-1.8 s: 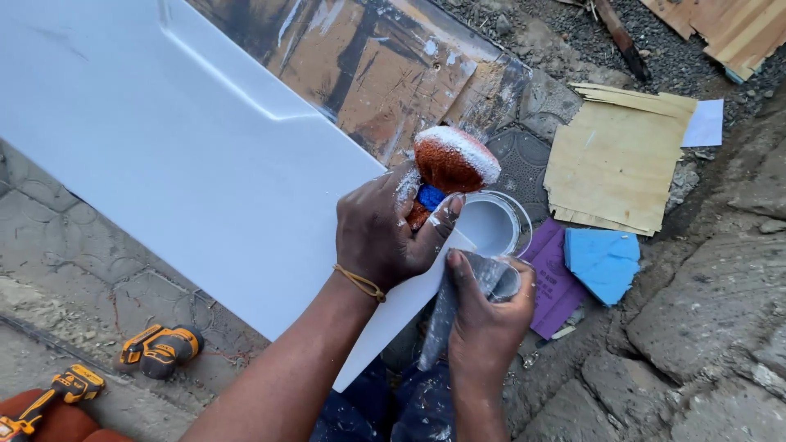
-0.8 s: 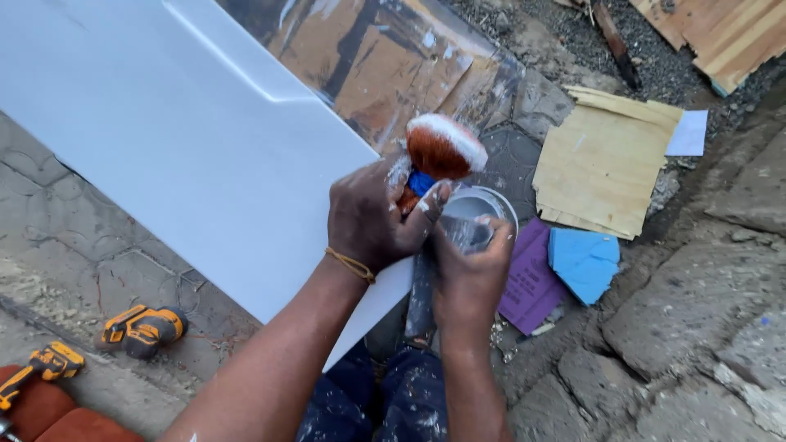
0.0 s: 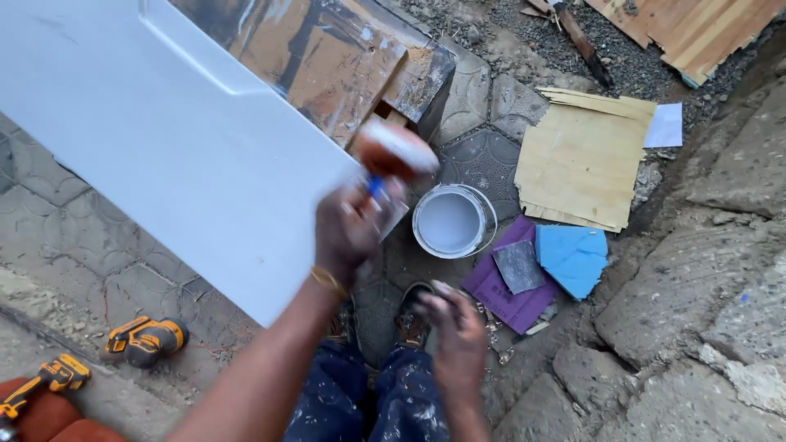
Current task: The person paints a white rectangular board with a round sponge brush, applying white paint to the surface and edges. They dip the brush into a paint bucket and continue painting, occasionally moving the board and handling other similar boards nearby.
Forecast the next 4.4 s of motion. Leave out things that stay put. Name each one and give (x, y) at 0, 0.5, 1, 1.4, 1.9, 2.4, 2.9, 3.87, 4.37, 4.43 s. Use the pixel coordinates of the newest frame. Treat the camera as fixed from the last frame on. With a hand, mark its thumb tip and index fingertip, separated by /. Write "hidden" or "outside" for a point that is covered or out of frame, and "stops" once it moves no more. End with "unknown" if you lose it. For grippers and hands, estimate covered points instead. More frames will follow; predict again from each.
round orange sponge brush: (392, 156) (325, 244) (334, 261) (304, 188) (233, 98) (200, 98) (229, 93) (84, 150) (201, 202) (215, 207)
white rectangular board: (172, 129) (172, 129) (172, 129) (150, 128) (143, 118) (133, 113) (151, 116) (78, 99) outside outside
left hand: (401, 194)/(369, 213) (335, 283)/(322, 256) (242, 251)/(264, 241) (253, 269)/(238, 246) (246, 265)/(230, 244) (236, 255)/(233, 246) (245, 242)/(238, 239) (18, 182)/(101, 162) outside outside
right hand: (440, 294)/(437, 285) (327, 287)/(340, 249) (309, 279)/(347, 243) (274, 211)/(296, 201) (205, 129)/(238, 108) (182, 122)/(210, 110) (217, 113)/(240, 91) (50, 175)/(83, 134) unknown

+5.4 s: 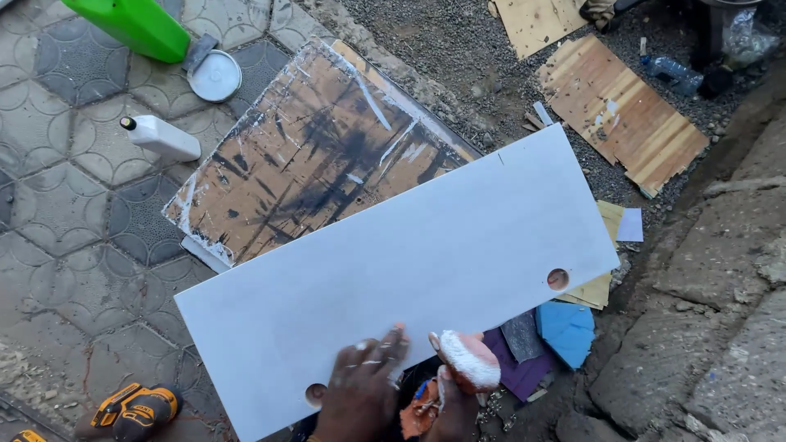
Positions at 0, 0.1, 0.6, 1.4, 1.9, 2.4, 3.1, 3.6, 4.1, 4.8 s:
round orange sponge brush: (464, 363) (453, 354) (465, 265) (600, 326) (595, 321) (480, 300) (417, 236) (361, 166) (582, 240) (495, 344)
white rectangular board: (399, 276) (396, 276) (396, 275) (431, 276) (405, 283) (404, 282) (392, 253) (347, 278) (382, 272) (350, 264)
left hand: (389, 375)/(402, 337) (371, 360)/(364, 320) (415, 316)/(394, 258) (534, 264)/(535, 236) (363, 311)/(307, 331) (324, 362)/(317, 382) (434, 401)/(437, 386) (393, 424)/(411, 387) outside/(448, 426) (457, 341)/(452, 330)
right hand: (442, 370)/(457, 346) (433, 361)/(476, 330) (451, 273)/(483, 239) (578, 324)/(592, 325) (569, 321)/(571, 340) (485, 315)/(486, 296) (413, 267)/(416, 260) (357, 191)/(352, 177) (546, 251)/(567, 241) (504, 349)/(503, 347)

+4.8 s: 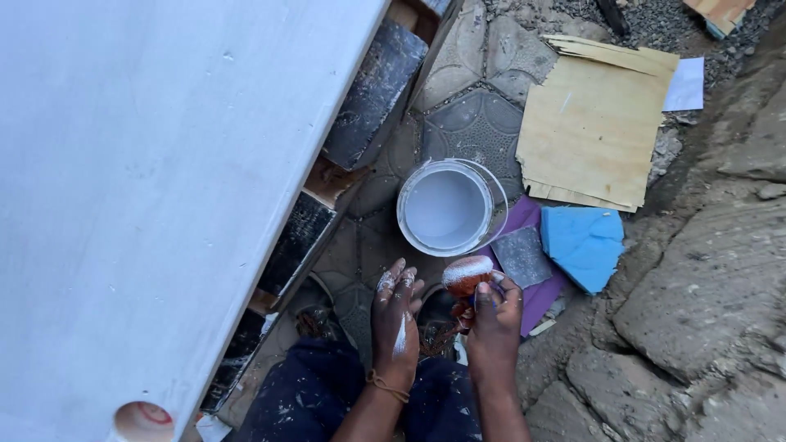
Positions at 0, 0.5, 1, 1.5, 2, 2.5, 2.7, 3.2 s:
round orange sponge brush: (468, 276) (529, 241) (510, 221) (558, 225) (566, 242) (544, 235) (554, 233) (511, 226)
white paint bucket: (445, 209) (445, 209) (450, 205) (490, 203) (495, 216) (477, 217) stops
left hand: (406, 277)/(404, 260) (416, 240)/(391, 234) (440, 198)/(399, 193) (478, 207)/(442, 187) (477, 218)/(446, 193) (458, 238)/(422, 223) (461, 241)/(422, 228) (458, 300)/(445, 290)
right hand: (482, 284)/(482, 280) (503, 245)/(516, 253) (494, 219)/(494, 224) (539, 222)/(542, 223) (542, 236)/(534, 245) (527, 235)/(524, 239) (536, 239)/(550, 227) (519, 231)/(523, 217)

